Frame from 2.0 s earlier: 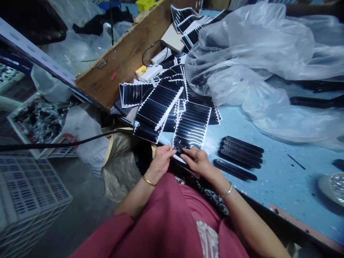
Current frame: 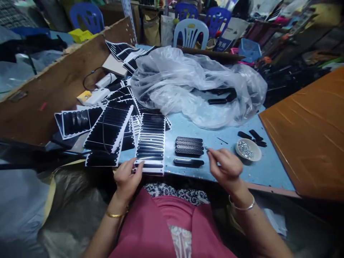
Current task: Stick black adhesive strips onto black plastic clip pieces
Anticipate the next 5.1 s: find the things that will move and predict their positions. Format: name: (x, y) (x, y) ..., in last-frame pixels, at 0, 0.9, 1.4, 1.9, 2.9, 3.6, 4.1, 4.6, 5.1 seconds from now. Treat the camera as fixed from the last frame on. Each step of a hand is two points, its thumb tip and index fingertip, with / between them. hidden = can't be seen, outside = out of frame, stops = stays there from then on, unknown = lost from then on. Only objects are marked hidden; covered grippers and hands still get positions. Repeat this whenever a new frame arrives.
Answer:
black adhesive strip: (207, 150) (189, 156) (189, 152) (188, 155) (186, 155) (186, 155) (185, 155) (186, 155) (190, 155)
left hand: (145, 162)/(142, 159) (188, 153)/(185, 158) (178, 152)/(178, 150) (178, 154)/(179, 150) (179, 155)/(179, 151) (179, 149)/(180, 152) stops
right hand: (210, 154)/(205, 152) (199, 159)/(196, 155) (203, 153)/(201, 150) (198, 155)/(196, 152) (193, 155)/(192, 152) (192, 155)/(191, 152) (194, 155)/(191, 151) (196, 155)/(191, 150) (219, 153)/(215, 152)

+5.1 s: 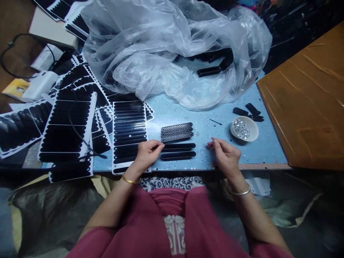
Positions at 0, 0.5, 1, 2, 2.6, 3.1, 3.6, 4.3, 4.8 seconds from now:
white backing sheet of black adhesive strips: (130, 135) (133, 140) (129, 146) (135, 150) (134, 151) (131, 145) (132, 141) (126, 143) (130, 141)
black adhesive strip: hidden hidden hidden (130, 169) (127, 168) (131, 170) (130, 168) (127, 168) (138, 160)
left hand: (163, 145)/(164, 148) (118, 162)/(113, 160) (110, 177)/(112, 182) (119, 173)/(123, 172) (118, 170)/(123, 170) (125, 173)/(119, 170) (121, 171)/(122, 174) (114, 164)/(116, 168) (112, 155)/(119, 147)
right hand: (211, 142)/(207, 140) (188, 166)/(182, 161) (140, 184)/(130, 183) (127, 178)/(126, 169) (129, 175)/(128, 168) (129, 177)/(127, 166) (130, 175)/(131, 164) (130, 171)/(130, 166) (143, 168)/(144, 165)

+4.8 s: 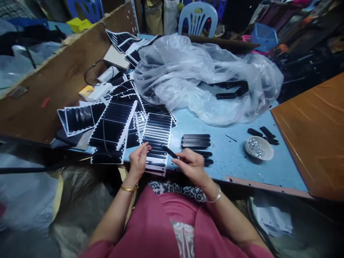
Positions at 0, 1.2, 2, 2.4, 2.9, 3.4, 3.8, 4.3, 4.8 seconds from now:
black adhesive strip: (170, 152) (204, 141) (194, 143) stops
left hand: (146, 146)/(149, 143) (186, 143)/(187, 142) (186, 144)/(187, 142) (186, 144)/(188, 142) (186, 144)/(188, 142) (186, 144)/(187, 142) (188, 147)/(187, 140) (186, 144)/(187, 141) (186, 144)/(187, 141)
right hand: (174, 158)/(174, 157) (209, 145)/(207, 144) (203, 145)/(203, 146) (202, 145)/(202, 147) (202, 145)/(203, 148) (204, 144)/(203, 146) (203, 144)/(200, 143) stops

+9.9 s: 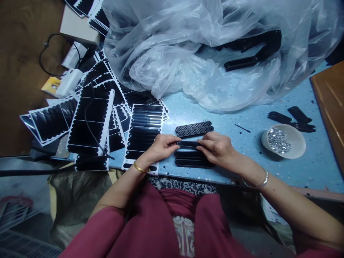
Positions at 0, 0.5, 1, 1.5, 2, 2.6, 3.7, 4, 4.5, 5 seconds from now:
black adhesive strip: (188, 143) (188, 144) (190, 144) (193, 144) (194, 144) (195, 144) (196, 144) (198, 144) (202, 147) (213, 145)
thin black pick tool: (242, 128) (242, 128) (242, 128) (242, 128) (242, 128) (242, 128) (242, 128) (242, 128) (237, 125) (229, 144)
left hand: (179, 146)/(183, 143) (182, 148)/(184, 142) (181, 147)/(185, 141) (181, 147)/(185, 141) (182, 147)/(185, 141) (182, 146)/(184, 141) (182, 147)/(185, 141) (182, 147)/(184, 140) (187, 149)/(189, 144) (211, 148)/(211, 147)
right hand: (199, 145)/(197, 145) (199, 145)/(197, 144) (200, 146)/(197, 142) (206, 146)/(203, 143) (207, 147)/(205, 144) (209, 147)/(205, 143) (212, 146)/(210, 141) (243, 142)/(240, 142) (248, 132)/(242, 131) (239, 147)/(232, 144)

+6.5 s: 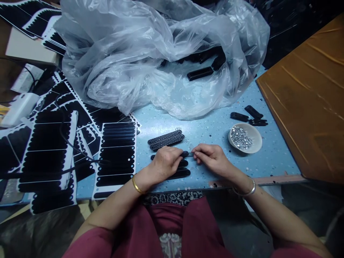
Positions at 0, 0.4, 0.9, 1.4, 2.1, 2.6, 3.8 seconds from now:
black adhesive strip: (183, 154) (184, 155) (179, 156) (168, 157) stops
thin black pick tool: (191, 153) (201, 139) stops
left hand: (181, 157)/(183, 158) (181, 158)/(182, 159) (172, 159)/(175, 160) (151, 160)/(155, 163) stops
right hand: (196, 151)/(193, 154) (202, 145)/(199, 144) (183, 154)/(188, 157) (182, 156)/(188, 159) (182, 158)/(187, 161) (183, 157)/(188, 160) (189, 154)/(190, 157)

